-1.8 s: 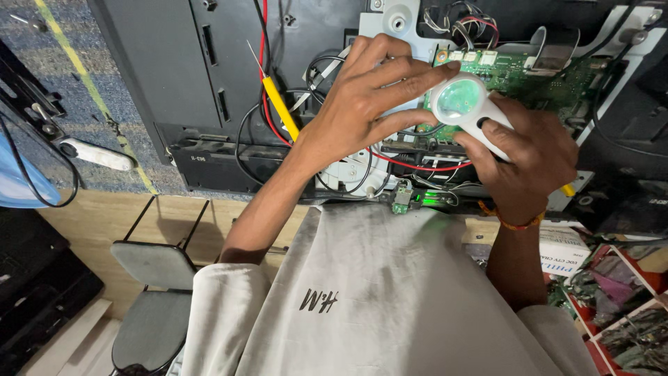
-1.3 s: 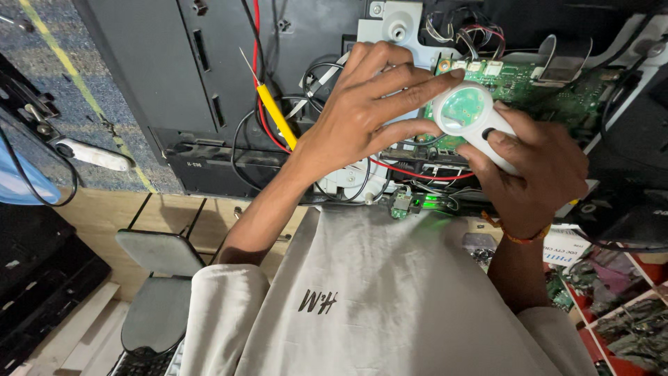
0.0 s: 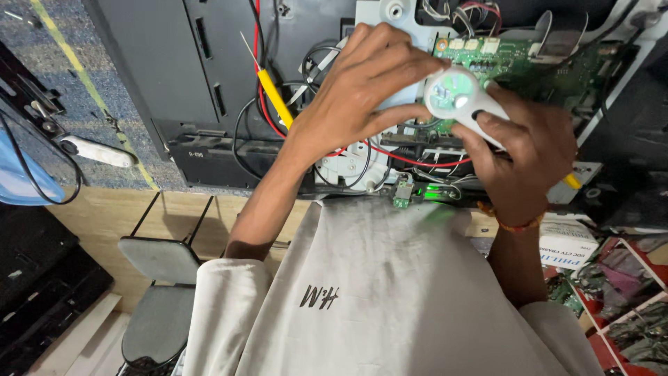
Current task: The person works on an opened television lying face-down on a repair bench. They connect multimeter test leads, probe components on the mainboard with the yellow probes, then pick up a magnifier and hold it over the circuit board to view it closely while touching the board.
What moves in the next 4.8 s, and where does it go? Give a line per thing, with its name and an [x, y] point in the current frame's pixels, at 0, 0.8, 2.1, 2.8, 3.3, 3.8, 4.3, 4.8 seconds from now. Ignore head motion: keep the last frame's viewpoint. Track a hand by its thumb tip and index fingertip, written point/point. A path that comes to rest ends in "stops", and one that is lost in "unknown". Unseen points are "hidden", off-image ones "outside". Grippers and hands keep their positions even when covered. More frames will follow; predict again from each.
white handheld magnifier: [472, 109] [480, 61] [477, 62] [487, 50] [479, 98] [483, 110] stops
left hand: [422, 121]/[440, 65] [437, 68]/[448, 9] [432, 72]/[446, 13] [435, 67]/[447, 0] [428, 118]/[436, 65] [428, 130]/[439, 76] stops
right hand: [453, 130]/[486, 123] [465, 77]/[493, 78] [462, 79]/[488, 74] [473, 80]/[503, 67] [464, 118]/[498, 107] [464, 131]/[498, 120] stops

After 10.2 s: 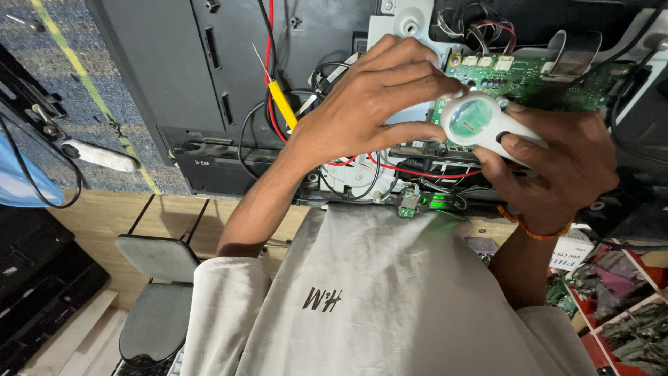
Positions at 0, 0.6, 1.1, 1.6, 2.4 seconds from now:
white handheld magnifier: [493, 129] [492, 131] [493, 130] [538, 109] [401, 126]
left hand: [440, 144]/[456, 91] [440, 146]/[456, 93] [440, 145]/[456, 92] [433, 103]/[440, 56] [401, 136]/[406, 113]
right hand: [478, 152]/[509, 142] [477, 153]/[508, 145] [475, 151]/[508, 145] [506, 131]/[557, 120] [409, 157]/[421, 127]

